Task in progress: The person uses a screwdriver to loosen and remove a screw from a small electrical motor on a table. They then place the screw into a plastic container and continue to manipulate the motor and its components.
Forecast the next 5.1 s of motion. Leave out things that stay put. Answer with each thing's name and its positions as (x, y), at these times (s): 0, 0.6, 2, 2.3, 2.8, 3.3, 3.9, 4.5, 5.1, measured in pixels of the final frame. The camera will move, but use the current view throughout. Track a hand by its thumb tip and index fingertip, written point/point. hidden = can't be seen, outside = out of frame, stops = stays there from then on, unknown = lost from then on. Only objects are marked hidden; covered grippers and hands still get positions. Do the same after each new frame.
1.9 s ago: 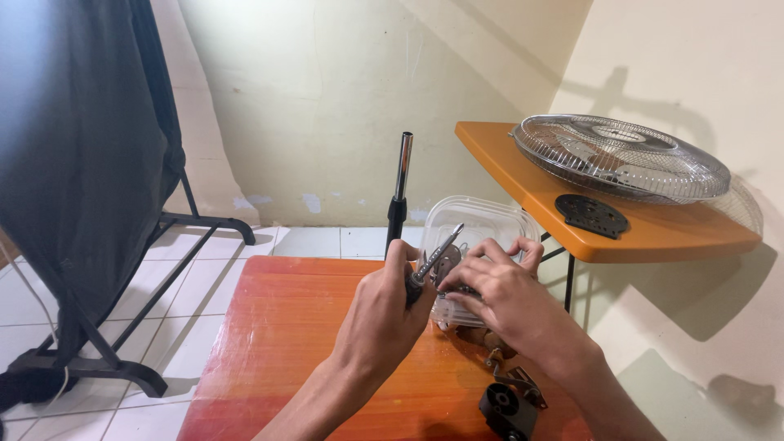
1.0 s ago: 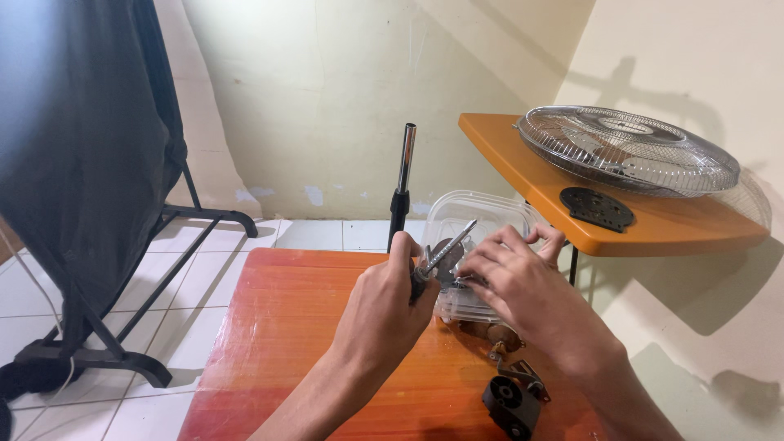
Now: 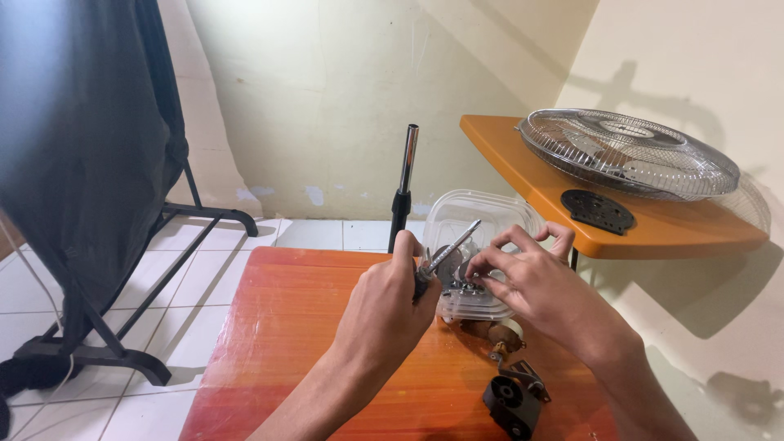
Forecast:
black-handled screwdriver: (439, 258) (438, 258) (424, 249) (417, 248) (416, 247) (352, 221) (321, 237) (463, 249) (467, 266)
clear plastic container: (478, 251) (475, 252) (471, 263) (467, 263) (464, 263) (397, 241) (359, 262) (346, 262) (346, 262)
left hand: (434, 276)/(415, 260) (434, 277)/(414, 257) (423, 271)/(408, 258) (425, 268)/(405, 261) (421, 269)/(403, 260) (355, 244)/(341, 240) (320, 251)/(304, 250) (482, 273)/(486, 255) (481, 284)/(482, 261)
right hand: (483, 284)/(471, 267) (480, 291)/(473, 278) (479, 314)/(464, 307) (474, 314)/(465, 305) (467, 312)/(459, 299) (445, 276)/(441, 261) (451, 279)/(446, 268) (497, 285)/(488, 260) (495, 291)/(484, 269)

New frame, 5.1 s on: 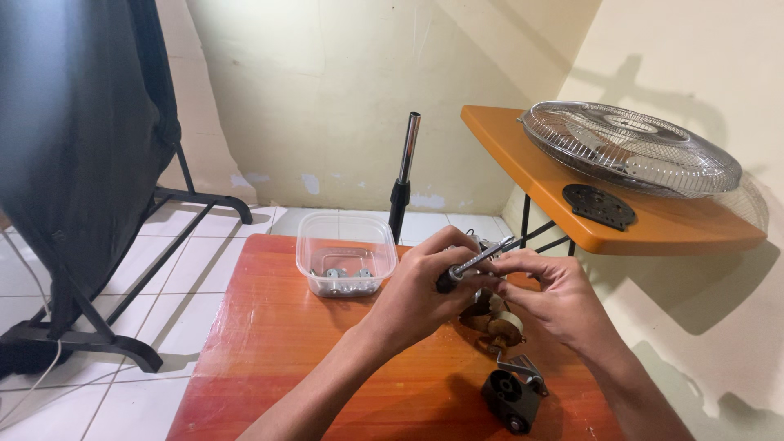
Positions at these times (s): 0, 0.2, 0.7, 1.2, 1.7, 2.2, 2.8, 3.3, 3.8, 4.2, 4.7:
black-handled screwdriver: (470, 262) (459, 252) (477, 288) (463, 275) (467, 279) (462, 273) (471, 283) (479, 289) (487, 292) (481, 289) (479, 286)
metal electric fan motor: (478, 287) (478, 287) (471, 274) stops
left hand: (484, 281)/(485, 257) (474, 270)/(468, 258) (467, 305)/(477, 286) (465, 293)/(466, 281) (470, 296)/(462, 284) (464, 292)/(466, 281) (467, 298)/(470, 283) stops
right hand: (496, 287)/(486, 265) (504, 287)/(493, 260) (511, 297)/(507, 280) (512, 295)/(507, 280) (507, 297)/(505, 279) (504, 297)/(503, 281) (501, 298)/(499, 284) (504, 298)/(504, 284) (500, 300)/(497, 281) stops

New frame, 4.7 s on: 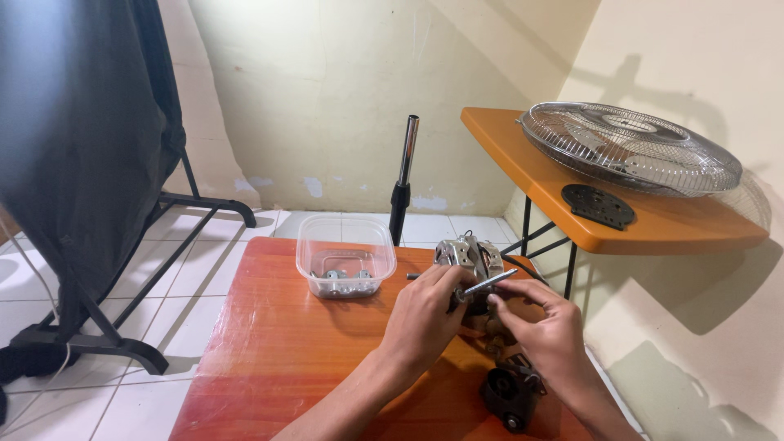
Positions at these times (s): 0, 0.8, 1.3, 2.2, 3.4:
black-handled screwdriver: (478, 287) (438, 284) (422, 297) (428, 297) (431, 296)
left hand: (469, 299)/(470, 280) (440, 298)/(443, 281) (428, 312)/(446, 287) (436, 310)/(450, 288) (400, 311)/(438, 284)
right hand: (494, 302)/(496, 282) (478, 301)/(494, 284) (491, 302)/(495, 280) (500, 299)/(496, 282) (499, 298)/(498, 283)

